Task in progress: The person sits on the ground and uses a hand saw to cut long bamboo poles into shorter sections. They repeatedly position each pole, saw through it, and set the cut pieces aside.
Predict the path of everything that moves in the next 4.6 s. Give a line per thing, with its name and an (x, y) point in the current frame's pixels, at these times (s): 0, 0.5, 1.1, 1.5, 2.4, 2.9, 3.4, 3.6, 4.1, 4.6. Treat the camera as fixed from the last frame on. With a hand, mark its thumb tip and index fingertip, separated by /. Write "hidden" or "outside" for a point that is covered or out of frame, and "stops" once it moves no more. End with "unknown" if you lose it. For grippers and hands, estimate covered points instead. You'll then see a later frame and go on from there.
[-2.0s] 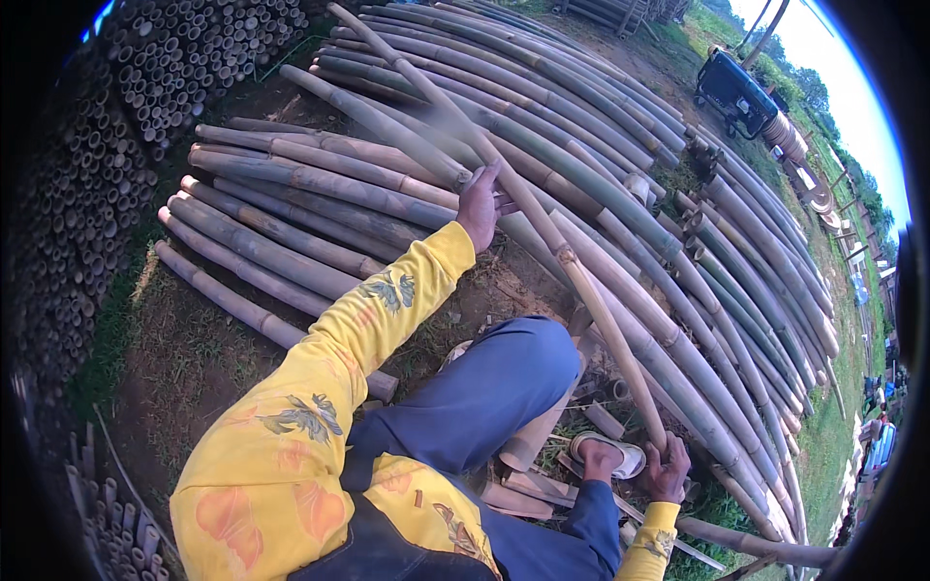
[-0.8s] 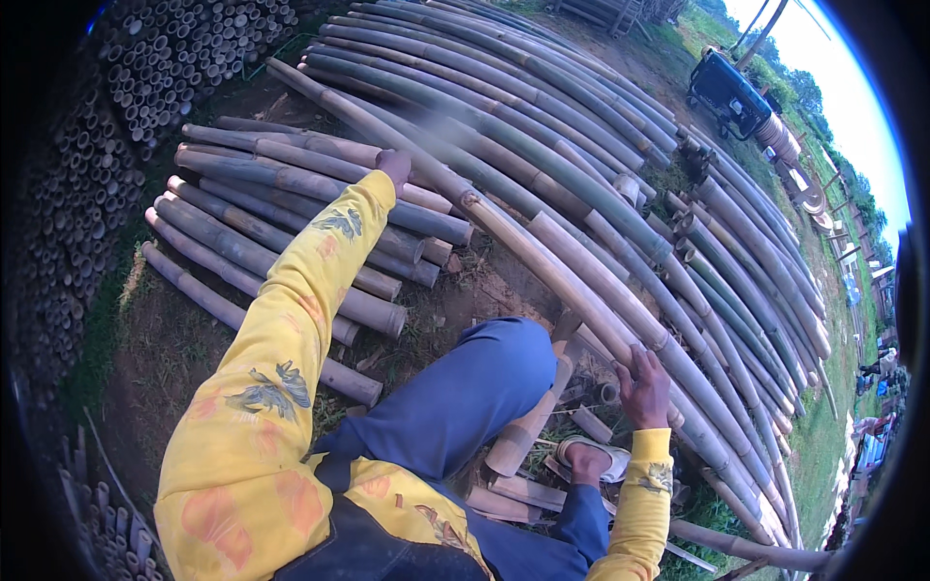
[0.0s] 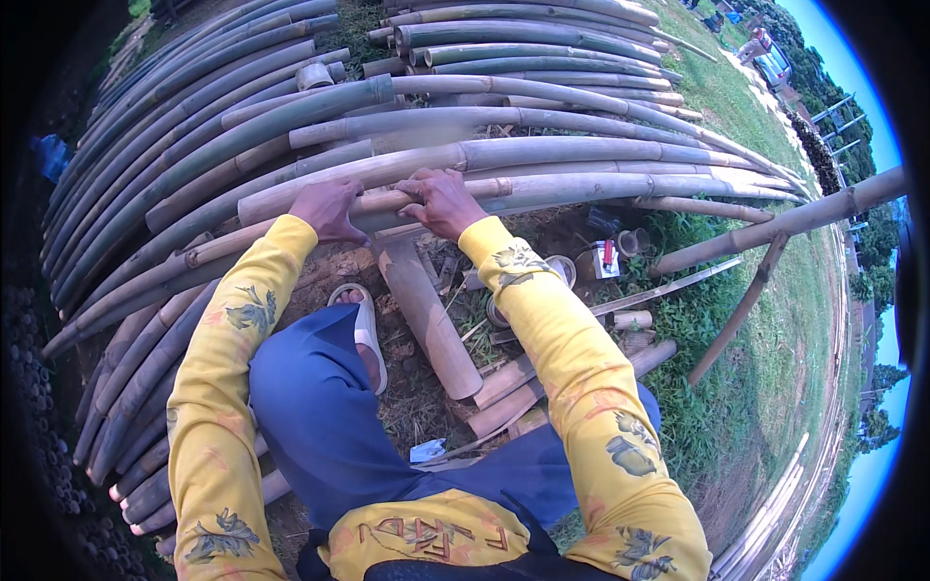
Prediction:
thin tan bamboo pole: (240, 240) (257, 238) (254, 235) (243, 235) (406, 188) (396, 183) (427, 191) (421, 189) (229, 241) (224, 246)
hand saw: hidden hidden (617, 424) (617, 424) (579, 449) (565, 448) (579, 469) (580, 462) (677, 512) (594, 288)
left hand: (358, 243)/(355, 192) (362, 240)/(352, 198) (398, 236)/(380, 188) (399, 227)/(389, 189) (397, 217)/(389, 184) (390, 218)/(378, 194) (403, 223)/(393, 196) (398, 220)/(387, 193) (398, 221)/(384, 202) (359, 234)/(353, 201)
right hand: (401, 213)/(398, 189) (586, 282)/(596, 240) (533, 470)/(556, 463) (581, 475)/(601, 470) (500, 482)/(513, 468) (504, 482)/(517, 474) (538, 506)/(535, 499) (532, 499)/(536, 493) (649, 558)/(649, 556) (604, 419)/(610, 422)

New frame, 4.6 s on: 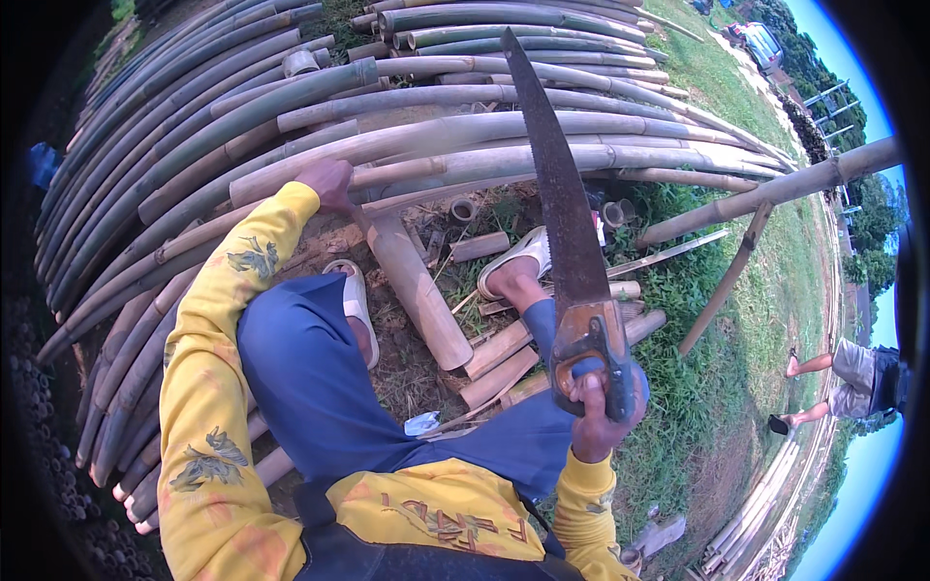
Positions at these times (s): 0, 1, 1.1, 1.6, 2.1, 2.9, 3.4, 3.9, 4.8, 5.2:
thin tan bamboo pole: (218, 228) (230, 224) (229, 221) (241, 220) (226, 226) (223, 226) (217, 223) (240, 214) (204, 232) (226, 290)
hand saw: (574, 247) (469, 214) (464, 178) (455, 180) (454, 174) (454, 179) (451, 169) (464, 200) (447, 172) (454, 181)
left hand: (348, 211)/(342, 180) (349, 213)/(343, 185) (350, 211)/(344, 183) (350, 215)/(338, 184) (351, 211)/(339, 186) (348, 210)/(341, 189) (355, 209)/(343, 183) (348, 208)/(342, 179) (360, 205)/(350, 177) (372, 257)/(361, 231)
right hand: (591, 376)/(598, 381) (478, 301)/(487, 300) (470, 269)/(480, 271) (469, 276)/(476, 272) (470, 274)/(476, 258) (458, 270)/(470, 269) (469, 276)/(476, 274) (479, 296)/(485, 293) (462, 263)/(471, 265) (465, 264)/(471, 258)

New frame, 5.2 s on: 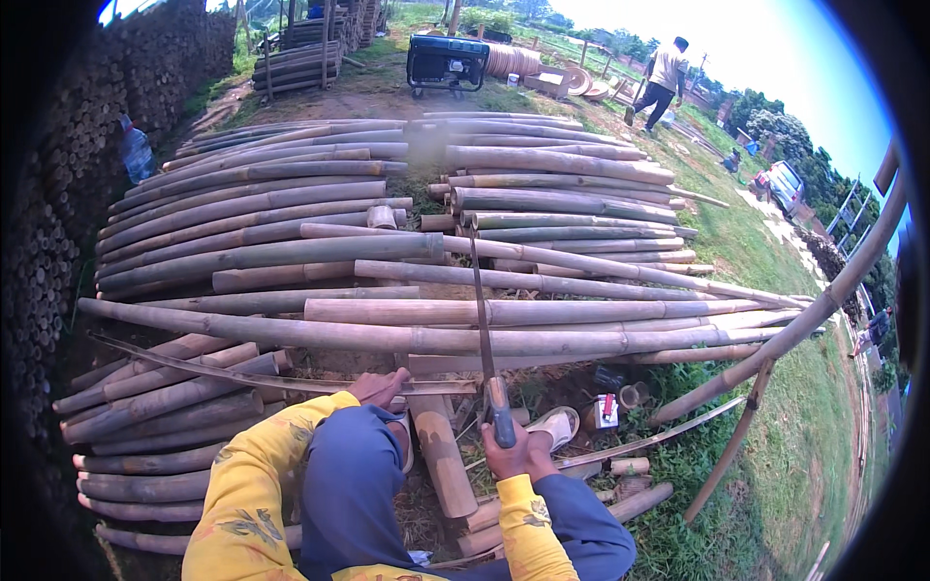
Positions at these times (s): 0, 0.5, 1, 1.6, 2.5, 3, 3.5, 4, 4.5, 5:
thin tan bamboo pole: (276, 383) (350, 359) stops
hand saw: (487, 356) (489, 355) (484, 405) (491, 452) (485, 422) (492, 352) (491, 323) (489, 340) (488, 325) (489, 313)
long thick grey bamboo pole: (567, 343) (560, 342) (552, 342) (556, 344) (551, 343) (564, 330) (566, 309) stops
left hand: (406, 405)/(401, 381) (419, 347)/(415, 315) (398, 351)/(399, 330) (399, 352)/(399, 331) (398, 352)/(398, 330) (401, 337)/(401, 312) (415, 312)/(410, 281) (413, 318)/(407, 288) stops
right hand: (484, 426)/(490, 423) (483, 429)/(489, 424) (481, 479)/(487, 476) (486, 515)/(491, 508) (479, 496)/(486, 486) (492, 427)/(500, 427) (480, 398)/(486, 397) (481, 420)/(487, 419) (482, 409)/(488, 403) (482, 401)/(487, 399)

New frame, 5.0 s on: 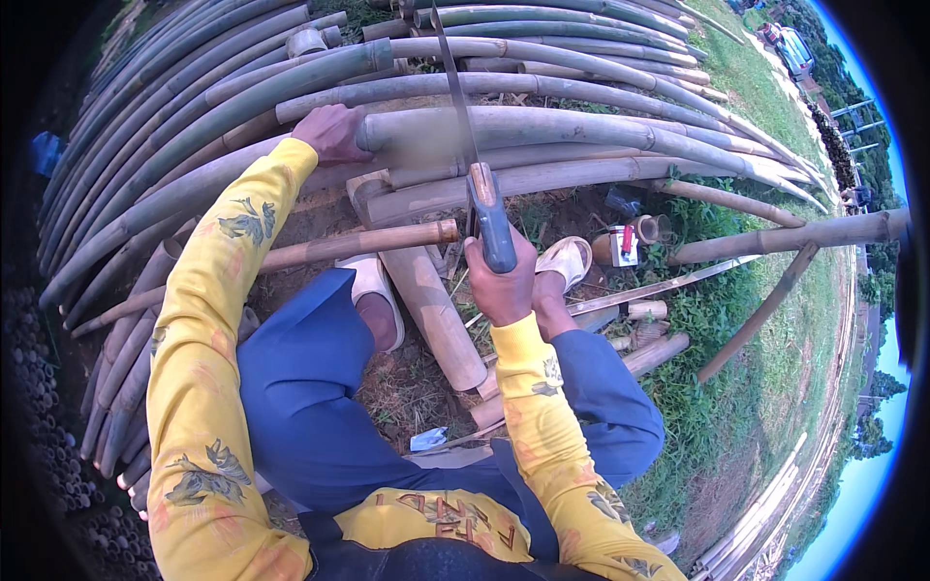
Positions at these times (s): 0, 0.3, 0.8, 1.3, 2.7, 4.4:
hand saw: (466, 138) (483, 270) (484, 272) (484, 275) (484, 287) (468, 192)
right hand: (473, 264)/(479, 260) (491, 370)/(500, 356) (491, 366)/(499, 350) (491, 375)/(500, 357) (488, 382)/(497, 362) (479, 296)/(486, 284)

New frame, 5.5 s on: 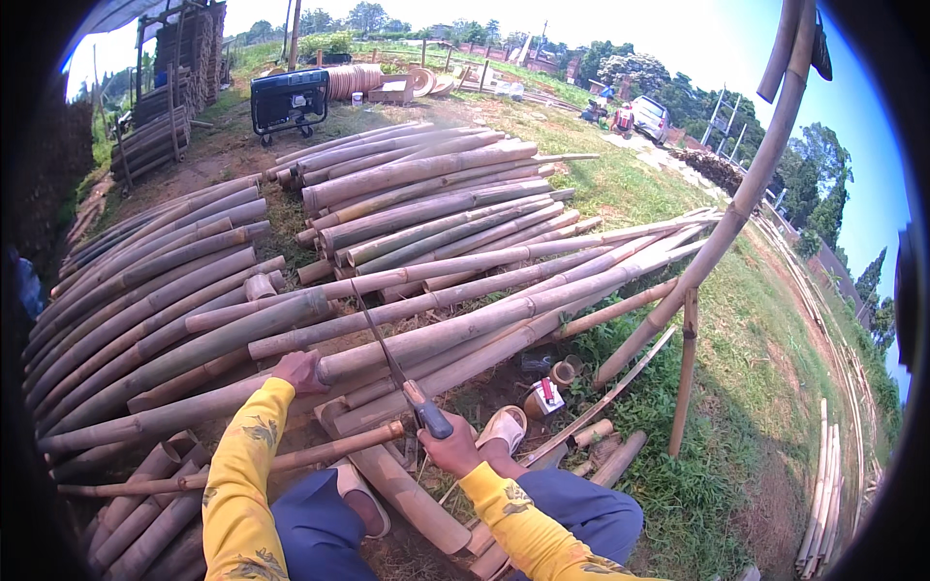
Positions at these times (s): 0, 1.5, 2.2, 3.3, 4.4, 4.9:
hand saw: (392, 360) (426, 428) (401, 371) (490, 392) (648, 419) (664, 414)
long thick grey bamboo pole: (472, 322) (453, 336) (459, 337) (458, 330) (530, 308) (515, 316)
thick grey bamboo section: hidden hidden hidden (219, 382) (195, 404) (195, 404)
left hand: (327, 390)/(314, 365) (327, 391)/(317, 366) (330, 389)/(322, 364) (287, 363)/(277, 340) (454, 354)/(438, 317) (413, 366)/(401, 343)
right hand: (425, 443)/(429, 435) (454, 496)/(455, 485) (429, 445)/(432, 443) (516, 500)/(521, 496) (637, 521)/(644, 511) (652, 521)/(659, 510)

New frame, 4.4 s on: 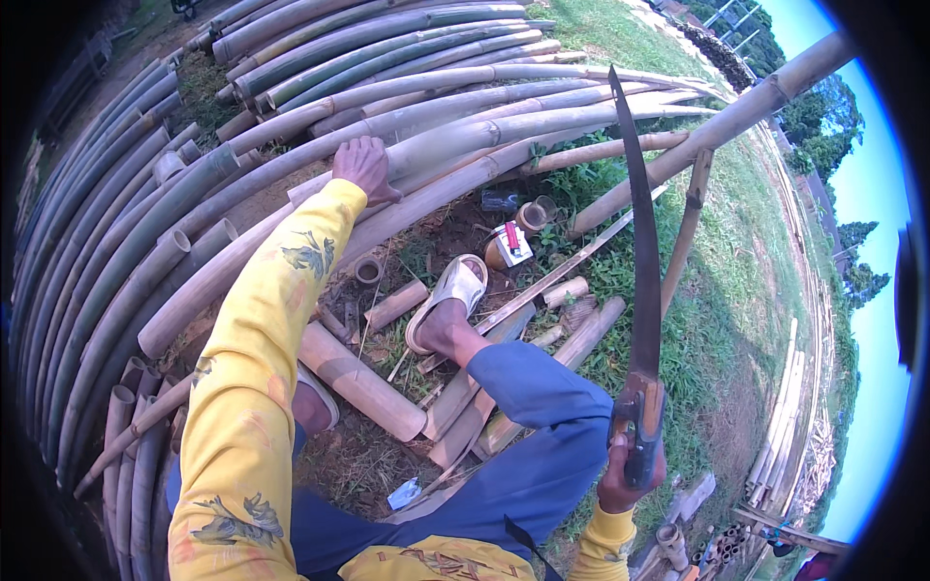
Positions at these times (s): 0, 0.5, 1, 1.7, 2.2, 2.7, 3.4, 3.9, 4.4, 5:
thin tan bamboo pole: (167, 402) (167, 402) (167, 402) (167, 402) (167, 402) (167, 402) (146, 424) (125, 418) (109, 434) (114, 400)
hand saw: (647, 305) (668, 305) (632, 269) (649, 288) (686, 302) (644, 247) (631, 180) (629, 156) (634, 159) (645, 158)
long thick grey bamboo pole: (494, 132) (472, 142) (321, 168) (329, 232) (274, 250) (228, 261) (278, 266) stops
left hand: (394, 193)/(372, 148) (340, 215)/(324, 187) (63, 393)/(50, 350) (157, 307)/(149, 276) (328, 229)/(323, 214) (134, 355)/(118, 315) (190, 404)/(177, 379) (144, 401)/(129, 390) (157, 386)/(125, 367) (172, 356)/(145, 346)
right hand: (620, 439)/(628, 426) (637, 444)/(647, 430) (615, 413)/(626, 395) (633, 422)/(638, 418) (644, 423)/(647, 426) (627, 395)/(629, 400) (481, 329)/(476, 321) (455, 323)/(454, 308) (449, 319)/(440, 312) (451, 319)/(442, 313)

